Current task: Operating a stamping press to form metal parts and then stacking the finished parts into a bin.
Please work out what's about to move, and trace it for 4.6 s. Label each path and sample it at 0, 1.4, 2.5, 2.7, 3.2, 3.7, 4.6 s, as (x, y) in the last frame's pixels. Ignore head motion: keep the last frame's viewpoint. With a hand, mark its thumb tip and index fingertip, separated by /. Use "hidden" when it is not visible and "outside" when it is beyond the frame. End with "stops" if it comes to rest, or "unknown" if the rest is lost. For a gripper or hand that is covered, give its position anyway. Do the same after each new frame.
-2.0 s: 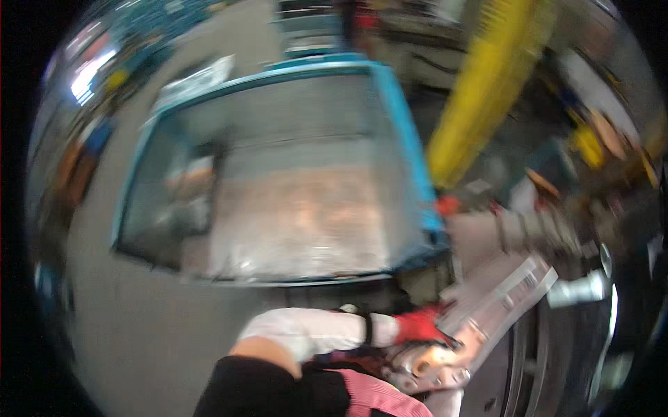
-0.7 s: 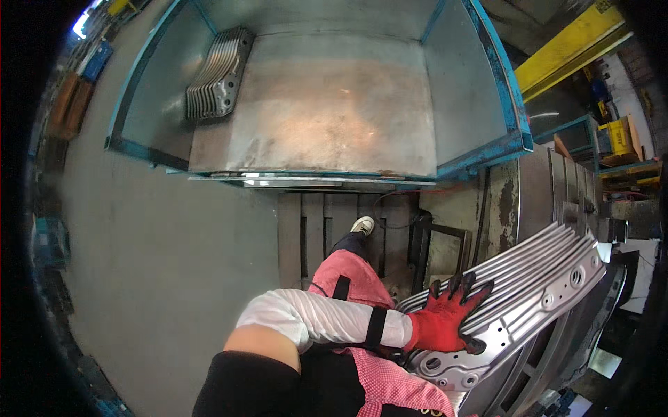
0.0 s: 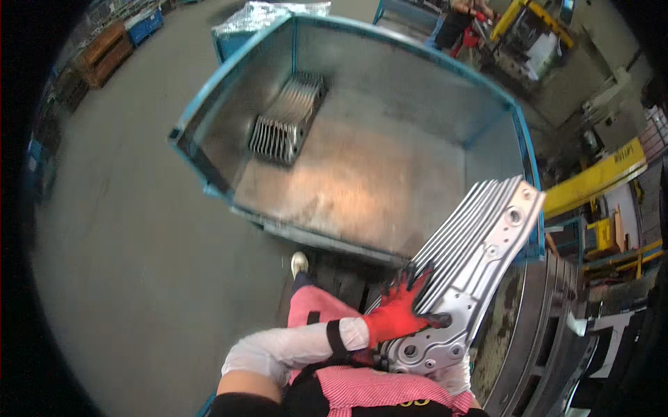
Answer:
stack of stamped metal brackets: (464, 271) (357, 198) (350, 197) (350, 197) (350, 197) (350, 197) hidden
left hand: (442, 325)/(424, 267) (367, 237)/(344, 211) (331, 305)/(309, 299) (307, 348)/(284, 338) (311, 363)/(298, 357) (375, 317)/(383, 308) (438, 384)/(442, 388)
right hand: (466, 343)/(449, 339) (401, 176)/(400, 178) (454, 294)/(451, 285) (473, 333)/(469, 329) (442, 401)/(440, 395) outside outside

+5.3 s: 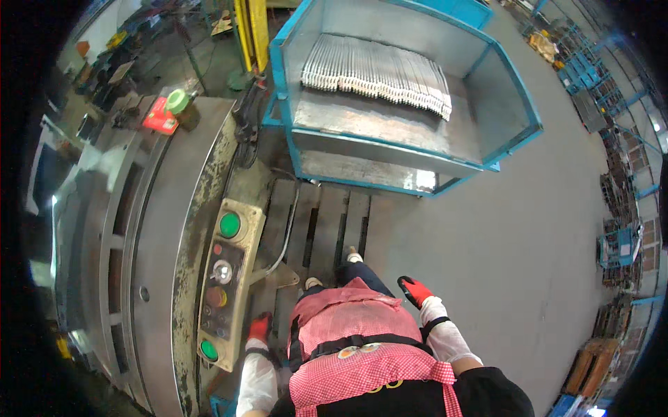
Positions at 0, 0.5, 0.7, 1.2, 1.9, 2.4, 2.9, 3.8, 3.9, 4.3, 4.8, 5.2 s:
stack of stamped metal brackets: (433, 90) (433, 90) (433, 90) (433, 90) (433, 90) (429, 88) (426, 95) (434, 128) (436, 131) (439, 137) (475, 107) (460, 91)
left hand: (267, 322)/(268, 318) (287, 282)/(280, 277) (314, 227)/(306, 228) (329, 203)/(317, 208) (402, 111)/(397, 98) (438, 104)/(430, 95) (439, 112)/(430, 103) (434, 153)/(421, 151) (438, 151)/(427, 154) (440, 146)/(423, 144) (485, 122)/(463, 125) (485, 114)/(452, 120)
right hand: (402, 282)/(402, 281) (429, 265)/(426, 268) (436, 254)/(433, 256) (430, 238)/(428, 237) (457, 116)/(452, 121) (437, 95)/(431, 94) (433, 106)/(426, 106) unknown

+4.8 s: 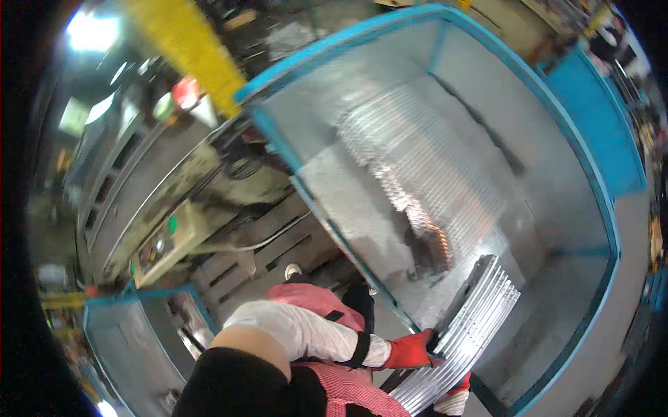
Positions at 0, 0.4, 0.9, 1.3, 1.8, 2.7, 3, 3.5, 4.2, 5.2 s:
stack of stamped metal brackets: (462, 336) (338, 351) (194, 253) (140, 232) (111, 199) (109, 197) (121, 195) (109, 195) (107, 187) (117, 181)
left hand: (439, 365)/(434, 333) (320, 397)/(328, 347) (184, 299)/(191, 276) (147, 267)/(148, 254) (120, 236)/(127, 230) (111, 223)/(101, 196) (114, 221)/(105, 195) (109, 217)/(101, 195) (109, 213)/(99, 189) (110, 209)/(96, 185)

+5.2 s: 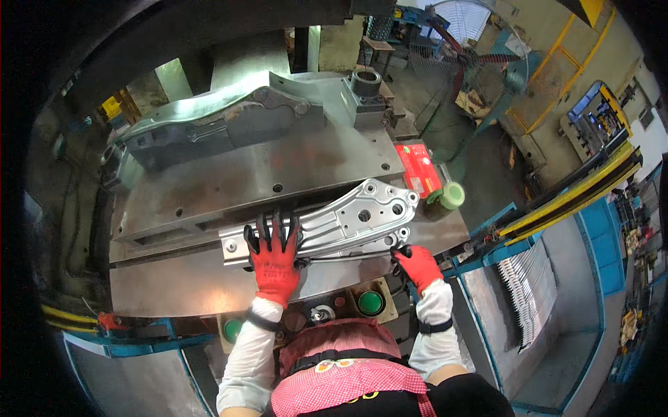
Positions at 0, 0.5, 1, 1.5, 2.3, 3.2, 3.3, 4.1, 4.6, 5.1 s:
stack of stamped metal brackets: (326, 231) (320, 230) (317, 226) (320, 228) (320, 229) (314, 239) stops
stamped metal bracket: hidden (320, 225) (318, 220) (320, 220) (320, 222) (314, 229) (313, 230) (226, 124) (223, 129) (229, 128)
left hand: (303, 263)/(296, 224) (310, 261)/(300, 224) (311, 261)/(302, 223) (309, 261)/(306, 220) (309, 261)/(305, 224) (296, 274)/(274, 239) (289, 278)/(263, 243) (209, 289)/(184, 278) (211, 288)/(186, 276) (208, 321)/(181, 324)
right hand: (395, 254)/(404, 252) (339, 253)/(323, 205) (337, 250)/(324, 202) (341, 250)/(329, 201) (338, 253)/(326, 203) (336, 252)/(318, 203) (339, 253)/(322, 204) (224, 151)/(207, 108) (237, 146)/(214, 106) (426, 235)/(454, 215)

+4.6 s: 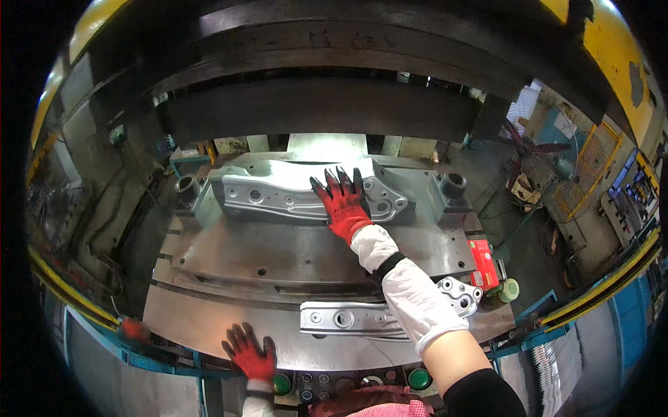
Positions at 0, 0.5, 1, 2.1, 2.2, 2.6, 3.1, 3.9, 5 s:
stamped metal bracket: (315, 199) (321, 201) (321, 201) (321, 201) (321, 201) (321, 201) (321, 201) (229, 295) (243, 338)
stamped metal bracket: (381, 318) (381, 318) (381, 318) (381, 318) (381, 318) (381, 318) (393, 313) (388, 315) (317, 199)
left hand: (270, 341)/(246, 324) (255, 368)/(223, 362) (280, 377)/(258, 367) (281, 382)/(251, 364) (280, 381)/(251, 364) (269, 379)/(249, 366) (287, 267)/(273, 231) (207, 290)/(218, 274) (223, 368)/(209, 350)
right hand: (331, 222)/(318, 179) (483, 324)/(509, 308) (423, 376)/(429, 369) (416, 381)/(434, 368) (415, 380)/(433, 367) (426, 373)/(440, 366) (406, 345)/(409, 302) (394, 339)/(389, 298) (317, 220)/(307, 181)

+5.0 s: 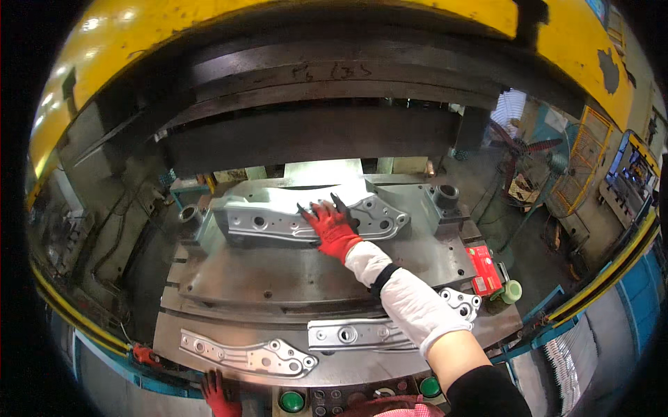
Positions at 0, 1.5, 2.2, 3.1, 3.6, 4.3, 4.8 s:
stamped metal bracket: (316, 221) (313, 219) hidden (318, 220) (283, 253) (248, 353) (249, 356)
stamped metal bracket: (384, 332) (384, 332) (384, 332) (396, 324) (390, 327) (386, 327) (326, 228)
left hand: (235, 386)/(221, 370) (297, 401)/(267, 383) (294, 398)/(267, 381) (303, 253)/(298, 220) (273, 247)/(286, 235) (245, 343)/(249, 328) (233, 375)/(217, 357)
right hand: (317, 241)/(304, 205) (432, 387)/(444, 375) (429, 387)/(444, 376) (411, 347)/(400, 309) (413, 349)/(402, 310) (418, 345)/(404, 306) (333, 253)/(322, 212)

